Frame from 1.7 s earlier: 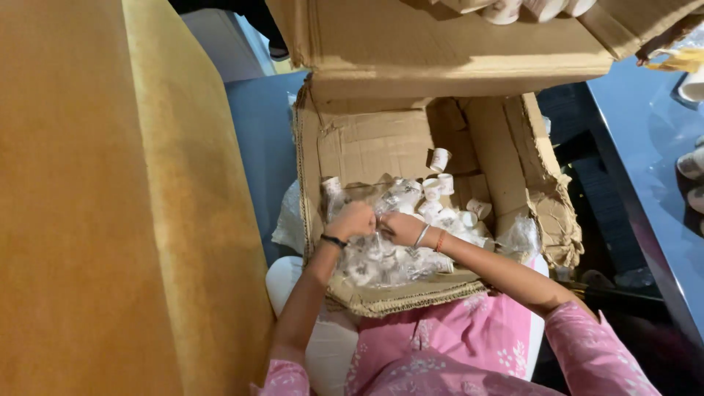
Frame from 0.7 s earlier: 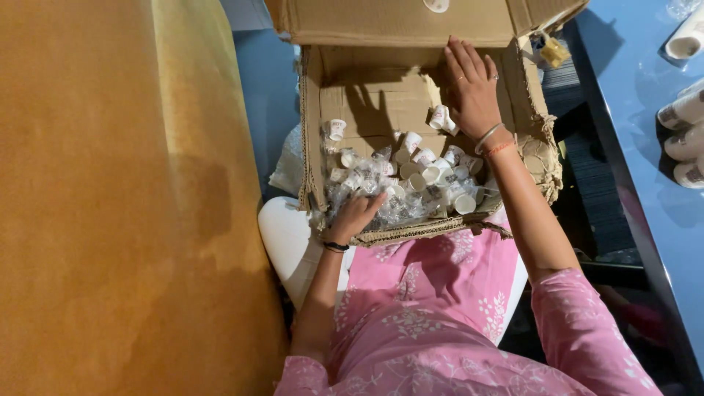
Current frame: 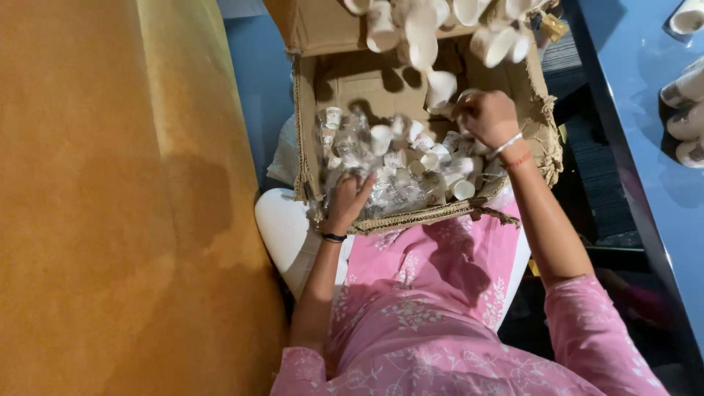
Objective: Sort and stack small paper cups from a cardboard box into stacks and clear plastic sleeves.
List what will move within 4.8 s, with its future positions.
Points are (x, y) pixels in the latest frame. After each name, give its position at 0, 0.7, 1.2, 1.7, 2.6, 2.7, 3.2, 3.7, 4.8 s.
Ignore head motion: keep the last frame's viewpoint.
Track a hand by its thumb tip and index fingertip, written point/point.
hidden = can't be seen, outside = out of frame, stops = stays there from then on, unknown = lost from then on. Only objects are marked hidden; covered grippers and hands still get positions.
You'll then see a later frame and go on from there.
smooth cardboard carton with flaps: (385, 22) (374, 27) (390, 11) (367, 12) (370, 8) (368, 8) (406, 15) hidden hidden
bunch of crumpled clear plastic sleeves: (374, 181) (389, 199) stops
left hand: (371, 176)/(364, 191) (278, 12)/outside (276, 23)/(267, 9) (278, 26)/(275, 32) (282, 2)/outside (277, 0)/outside outside/(279, 2) (365, 148)/(325, 118) (314, 164)/(300, 159)
right hand: (465, 115)/(458, 111) (456, 80)/(459, 55) outside (493, 101)/(477, 101) (506, 83)/(513, 65) (485, 91)/(485, 68) (513, 103)/(490, 97) (439, 100)/(453, 55) (526, 151)/(543, 136)

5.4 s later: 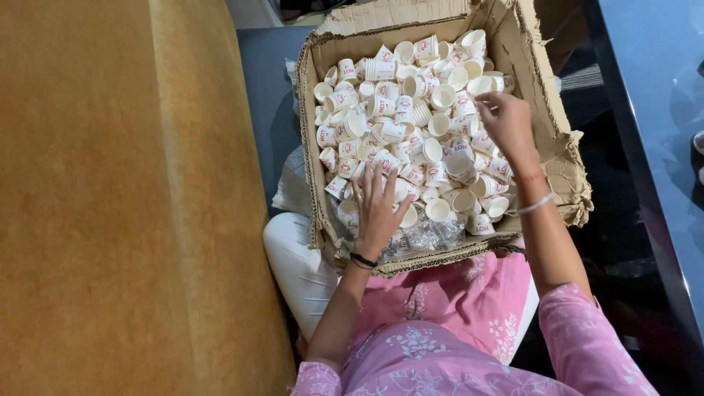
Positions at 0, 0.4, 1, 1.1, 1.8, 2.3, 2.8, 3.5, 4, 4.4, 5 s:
tall stack of white paper cups: hidden (420, 122) (445, 184) (444, 209) (433, 225) (431, 224) (430, 230) (431, 232) (433, 230) (433, 235) (427, 235)
left hand: (409, 195)/(391, 169) (402, 201)/(392, 178) (431, 208)/(416, 175) (445, 229)/(438, 185) (431, 238)/(420, 206) (427, 235)/(417, 211) (432, 243)/(429, 219) (442, 255)/(427, 217) (438, 245)/(431, 219) (441, 256)/(445, 221) (438, 252)/(426, 219)
right hand: (479, 105)/(479, 99) (417, 116)/(423, 105) (450, 193)/(452, 175) (444, 214)/(444, 196) (449, 234)/(449, 213) (456, 236)/(458, 214) (452, 243)/(451, 221) (457, 244)/(448, 226) (451, 243)/(464, 220) (446, 245)/(458, 222) (454, 240)/(455, 224)

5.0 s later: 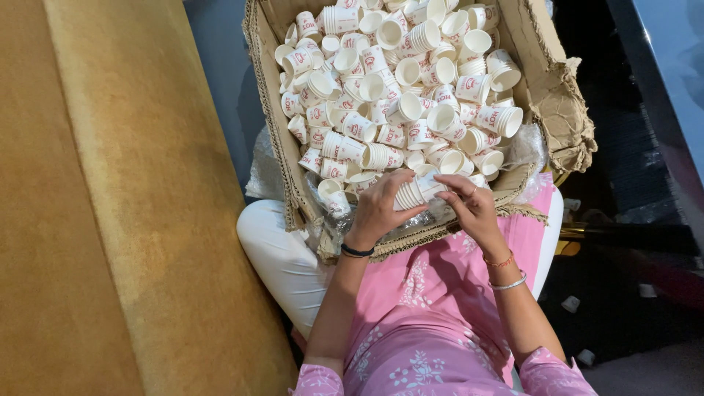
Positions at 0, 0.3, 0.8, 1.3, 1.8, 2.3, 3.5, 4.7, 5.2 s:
short stack of white paper cups: (445, 121) (445, 121) (445, 121) (445, 187) (444, 191) (449, 186) hidden hidden hidden
short stack of white paper cups: hidden hidden hidden hidden hidden hidden (448, 129) (447, 161) (437, 183)
left hand: (427, 209)/(409, 175) (428, 210)/(418, 169) (431, 207)/(414, 176) (429, 208)/(417, 162) (429, 208)/(419, 177) (429, 210)/(423, 176) (420, 198)/(412, 168) (417, 197)/(409, 166) (416, 204)/(416, 167)
right hand: (443, 194)/(442, 177) (440, 197)/(436, 187) (443, 108)/(456, 110) (451, 177)/(449, 170) (447, 182)/(444, 173) (451, 176)/(451, 168) (464, 125)/(464, 118) (458, 164)/(454, 154) (446, 170)/(443, 163)

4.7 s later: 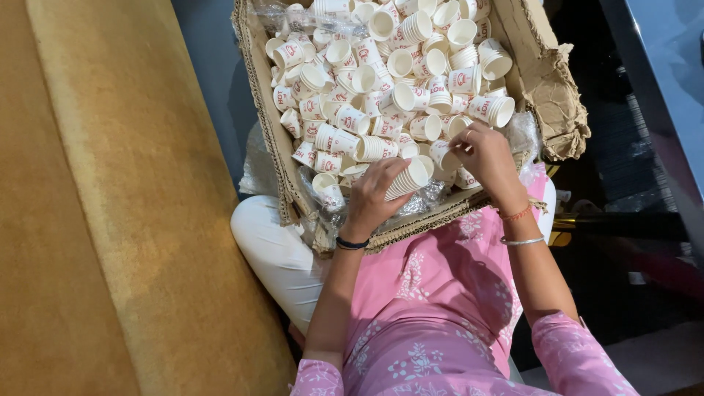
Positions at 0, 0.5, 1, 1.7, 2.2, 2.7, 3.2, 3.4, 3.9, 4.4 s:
short stack of white paper cups: (444, 155) (435, 177) (432, 175) hidden hidden hidden hidden hidden hidden hidden
short stack of white paper cups: hidden hidden hidden (453, 105) (440, 167) (461, 162) (451, 179) (464, 176) (470, 165) hidden
left hand: (415, 191)/(406, 160) (413, 198)/(414, 160) (414, 197)/(410, 158) (401, 189)/(390, 152) (401, 202)/(399, 163) (404, 200)/(396, 162) (406, 204)/(398, 168) (408, 205)/(394, 170) (409, 206)/(396, 172) (408, 200)/(391, 168)
right hand: (455, 157)/(451, 147) (443, 164)/(441, 156) (439, 159)/(439, 153) (475, 92)/(469, 88) (460, 151)/(452, 147) (478, 145)/(470, 142) (468, 165)/(457, 156) (484, 156)/(475, 153) (487, 148)/(481, 138) (454, 89)/(447, 82)

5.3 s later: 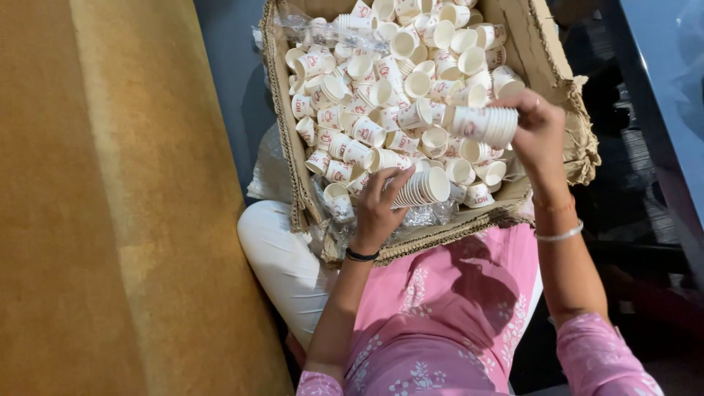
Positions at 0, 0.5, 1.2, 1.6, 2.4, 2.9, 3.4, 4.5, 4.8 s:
tall stack of white paper cups: (416, 188) (420, 195) (425, 197) (424, 197) (444, 198) (540, 194) (549, 214) (480, 243) (481, 243)
short stack of white paper cups: (482, 123) (479, 201) (485, 201) (491, 202) hidden hidden hidden hidden hidden
clear printed plastic sleeve: hidden hidden hidden hidden hidden (418, 199) (397, 133) (422, 136) (418, 140)
left hand: (412, 200)/(410, 168) (414, 205)/(424, 175) (414, 208)/(424, 178) (411, 206)/(423, 177) (416, 196)/(438, 171) (422, 215)/(406, 171) (387, 162)/(365, 140) (427, 167)/(418, 167) (419, 168)/(417, 164)
right hand: (493, 117)/(493, 106) (494, 193)/(493, 182) (495, 192)/(492, 180) (503, 189)/(505, 178) (474, 209)/(461, 162) (580, 206)/(562, 176) (581, 217)/(580, 209) (512, 242)/(492, 229) (511, 243)/(490, 228)

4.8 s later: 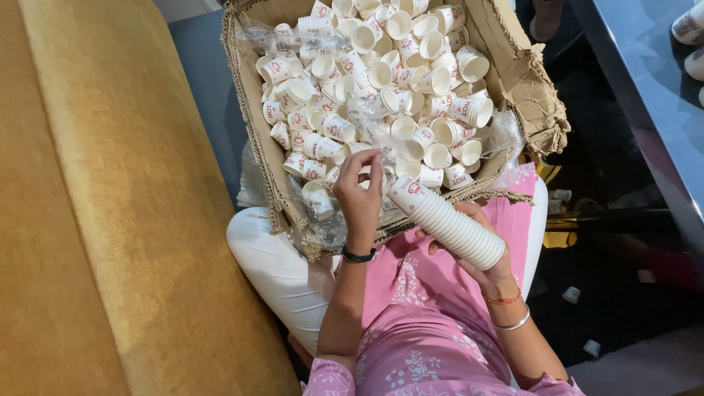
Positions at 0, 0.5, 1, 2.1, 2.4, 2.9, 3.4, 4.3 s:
tall stack of white paper cups: (448, 222) (431, 217) (437, 221) (429, 214) (433, 221) (426, 210) (433, 188) (437, 188)
clear printed plastic sleeve: (372, 130) (379, 130) (391, 132) (379, 149) (378, 165) (391, 175) (433, 191) (437, 190)
left hand: (377, 158)/(375, 154) (395, 183)/(393, 164) (400, 196)/(401, 178) (408, 215)/(401, 208) (416, 233)/(410, 229) (421, 235)/(412, 235) (475, 272)/(468, 266) (440, 222)/(450, 198)
right hand: (476, 218)/(454, 206) (443, 239)/(426, 216) (448, 230)/(434, 188) (440, 237)/(440, 199) (445, 241)/(436, 201) (443, 231)/(446, 207) (451, 217)/(487, 186) (460, 229)/(470, 227)

